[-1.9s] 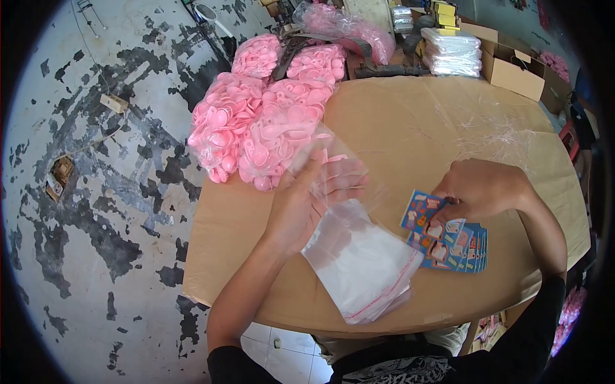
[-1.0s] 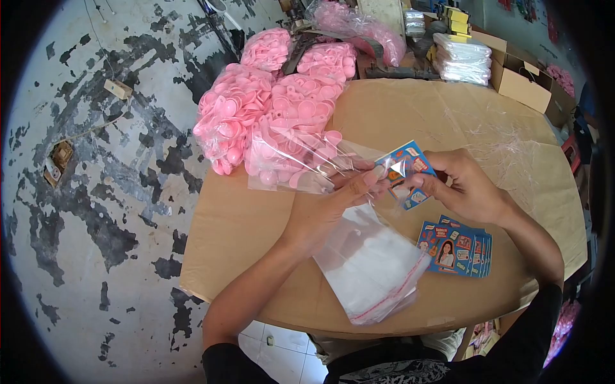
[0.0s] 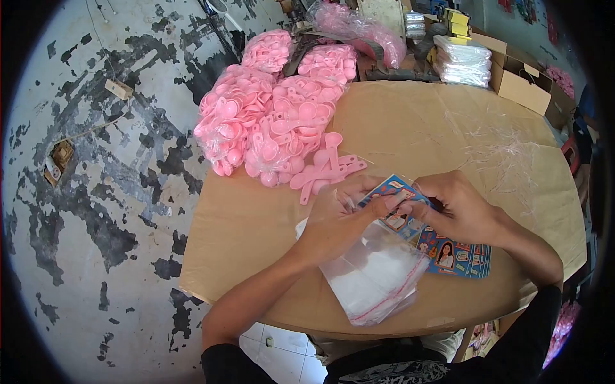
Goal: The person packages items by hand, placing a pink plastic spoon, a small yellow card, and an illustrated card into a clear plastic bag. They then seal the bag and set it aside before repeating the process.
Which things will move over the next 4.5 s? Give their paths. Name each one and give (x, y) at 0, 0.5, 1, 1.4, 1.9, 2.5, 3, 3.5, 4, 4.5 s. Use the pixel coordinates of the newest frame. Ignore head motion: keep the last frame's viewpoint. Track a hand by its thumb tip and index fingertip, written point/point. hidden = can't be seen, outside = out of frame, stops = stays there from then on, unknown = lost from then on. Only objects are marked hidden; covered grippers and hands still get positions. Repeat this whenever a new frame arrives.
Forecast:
clear plastic bag: (360, 213) (357, 208) (357, 198) (363, 193) (363, 189) (367, 208) (332, 170) (312, 153) (306, 147) (308, 145)
blue illustrated card with yellow back: (396, 204) (386, 197) (384, 190) (381, 193) (375, 194) (345, 212) (307, 172) (288, 158) (279, 151) (282, 151)
pink plastic spoon: hidden hidden hidden hidden hidden hidden hidden hidden (383, 151) (379, 138)
left hand: (391, 199)/(394, 188) (391, 199)/(391, 186) (387, 188)/(394, 187) (407, 210)/(400, 168) (370, 181)/(385, 156) (404, 226)/(392, 184) (355, 166)/(345, 142) (325, 144)/(320, 129) (309, 138)/(301, 122) (310, 138)/(301, 117)
right hand: (408, 210)/(412, 206) (406, 217)/(403, 209) (404, 205)/(403, 203) (405, 208)/(397, 196) (402, 215)/(395, 211) (430, 181)/(407, 190) (428, 158)/(409, 181) (371, 184)/(367, 173) (409, 145)/(408, 139) (419, 125)/(412, 126)

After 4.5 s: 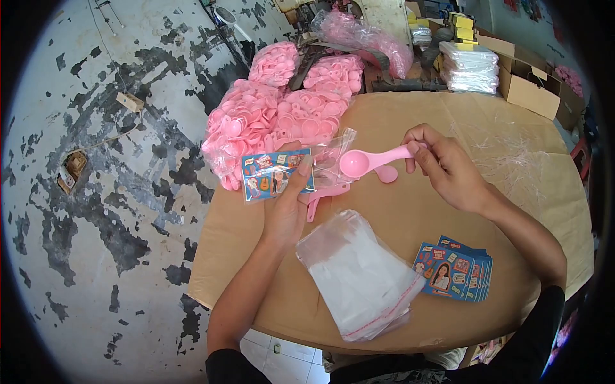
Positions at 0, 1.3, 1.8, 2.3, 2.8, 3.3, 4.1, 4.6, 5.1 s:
clear plastic bag: (303, 169) (302, 169) (333, 195) (434, 159) (405, 265) (433, 326) (439, 328) (404, 330) (448, 236)
blue illustrated card with yellow back: (278, 175) (267, 176) (295, 200) (402, 181) (423, 289) (424, 356) (431, 350) (396, 351) (441, 265)
pink plastic spoon: (375, 159) (398, 137) (359, 201) (425, 180) (405, 279) (444, 330) (448, 327) (416, 331) (460, 228)
left hand: (303, 162)/(297, 140) (292, 165)/(287, 140) (325, 192)/(322, 166) (351, 201)/(337, 153) (431, 284)/(430, 222) (422, 309)/(439, 274) (435, 311)/(444, 284) (383, 290)/(413, 264) (447, 192)/(455, 182)
right hand: (416, 145)/(409, 146) (440, 109)/(433, 120) (396, 214)/(400, 196) (446, 135)/(467, 141) (392, 242)/(426, 239) (455, 288)/(458, 266) (455, 289)/(464, 282) (521, 182)/(514, 170) (473, 232)/(467, 211)

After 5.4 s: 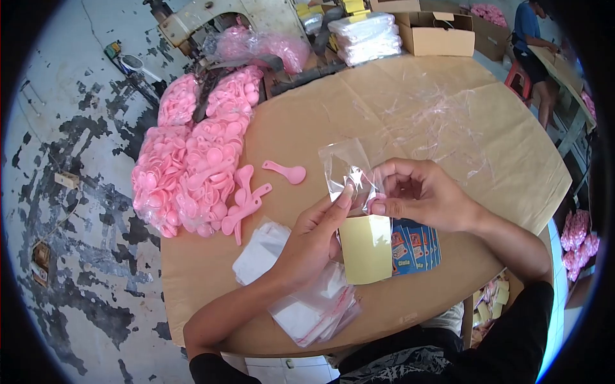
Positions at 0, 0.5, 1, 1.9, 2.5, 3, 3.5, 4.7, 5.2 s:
clear plastic bag: (357, 213) (371, 224) (366, 231) (518, 276) hidden hidden hidden hidden hidden
blue illustrated card with yellow back: (366, 249) (377, 245) (366, 241) (517, 285) hidden hidden hidden hidden hidden
clear plastic bag: hidden hidden hidden hidden (295, 290) (290, 213) (249, 243) (222, 253) (229, 255)
blue illustrated card with yellow back: hidden hidden hidden hidden hidden (359, 270) (366, 260) (280, 254) (253, 262)
left hand: (344, 196)/(357, 181) (349, 199)/(361, 178) (338, 207)/(357, 202) (266, 263)/(264, 235) (274, 283)/(264, 269) (282, 295)/(279, 275) (232, 245)/(252, 231) (243, 250)/(240, 228) (240, 254)/(254, 239)
right hand: (378, 209)/(371, 197) (387, 196)/(373, 189) (402, 206)/(384, 211) (529, 277)/(523, 233) (304, 273)/(319, 261) (320, 213)/(318, 213) (375, 254)/(377, 229) (298, 268)/(301, 259) (288, 268)/(284, 262)

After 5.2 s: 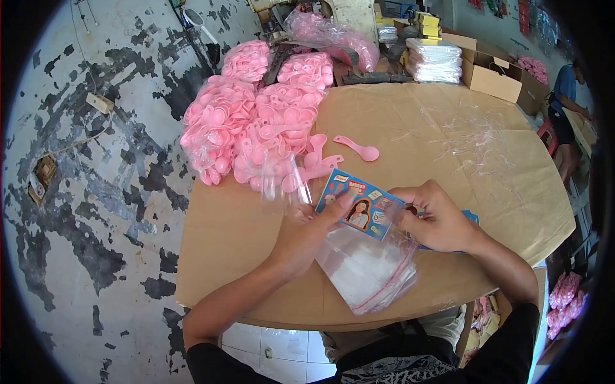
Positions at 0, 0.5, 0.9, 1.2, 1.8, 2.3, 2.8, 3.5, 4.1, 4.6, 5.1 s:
clear plastic bag: (327, 197) (308, 194) (294, 185) (246, 152) (275, 161) (364, 146) (447, 153) (425, 151) (414, 163) (382, 130) (397, 122)
blue illustrated card with yellow back: (358, 204) (307, 197) (257, 187) (217, 158) (248, 165) (347, 151) (457, 167) (433, 173) (421, 184) (392, 154) (404, 156)
pink plastic spoon: (315, 170) (307, 174) (303, 176) (299, 178) (354, 154) (409, 125) (448, 152) (442, 149) (439, 170) (404, 129) hidden
left hand: (347, 194)/(355, 187) (271, 175)/(308, 144) (292, 190)/(286, 147) (242, 149)/(238, 130) (270, 156)/(270, 137) (336, 138)/(366, 128) (465, 183)/(447, 142) (408, 116)/(416, 114) (409, 129)/(410, 121) (360, 75)/(371, 78) (381, 80)/(382, 76)
right hand: (388, 217)/(379, 214) (346, 195)/(340, 189) (307, 186)/(314, 191) (308, 179)/(303, 170) (366, 157)/(363, 162) (425, 105)/(422, 114) (433, 90)/(444, 101) (430, 111)/(425, 96) (432, 101)/(433, 97) (440, 105)/(436, 89) (413, 121)/(400, 107)

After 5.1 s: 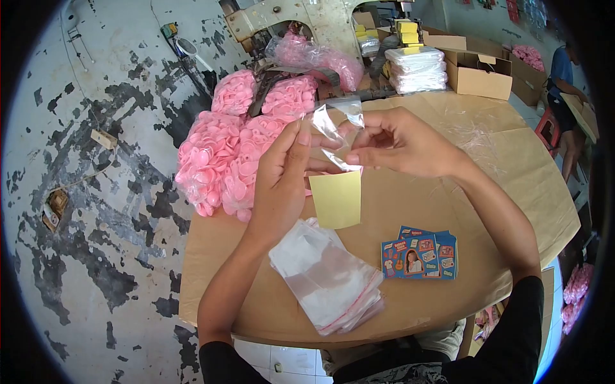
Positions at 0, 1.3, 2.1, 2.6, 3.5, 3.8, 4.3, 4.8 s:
clear plastic bag: (335, 163) (343, 185) (340, 195) (338, 191) hidden hidden hidden hidden
clear plastic bag: hidden hidden hidden hidden hidden (323, 280) (341, 229) (321, 209)
blue illustrated card with yellow back: hidden hidden hidden hidden hidden (410, 264) (410, 264) (410, 247)
left hand: (305, 130)/(321, 117) (308, 149)/(325, 131) (304, 159)/(322, 159) (319, 186)/(304, 168) (300, 248)/(300, 239) (314, 292)/(315, 284) (334, 283)/(338, 257) (313, 201)/(322, 189)
right hand: (352, 160)/(343, 144) (364, 132)/(338, 125) (381, 146)/(360, 153) (376, 129)/(354, 114) (383, 267)/(384, 252) (337, 258)/(354, 258) (357, 203)/(349, 205) (424, 249)/(432, 232)

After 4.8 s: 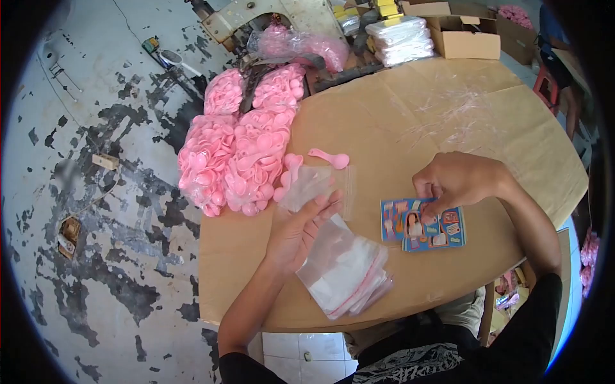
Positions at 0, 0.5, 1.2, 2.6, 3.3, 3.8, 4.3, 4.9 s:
clear plastic bag: (315, 192) (296, 196) (314, 232) (276, 223) (196, 207) (218, 200) (258, 199) (246, 207)
blue illustrated card with yellow back: (413, 220) (378, 182) (366, 198) (316, 213) (191, 208) (210, 203) (249, 202) (240, 209)
pink plastic spoon: hidden (292, 173) (292, 173) (292, 173) hidden hidden (302, 168) (289, 189)
left hand: (305, 186)/(314, 172) (289, 195)/(305, 182) (319, 214)/(338, 212) (256, 215)/(282, 173) (193, 203)/(183, 186) (213, 196)/(206, 176) (241, 199)/(242, 172) (243, 201)/(232, 182)
right hand: (426, 220)/(433, 201) (393, 196)/(390, 192) (377, 211)/(375, 207) (326, 221)/(328, 216) (263, 204)/(272, 202) (280, 167)/(281, 163) (298, 154)/(294, 160) (293, 206)/(306, 193)

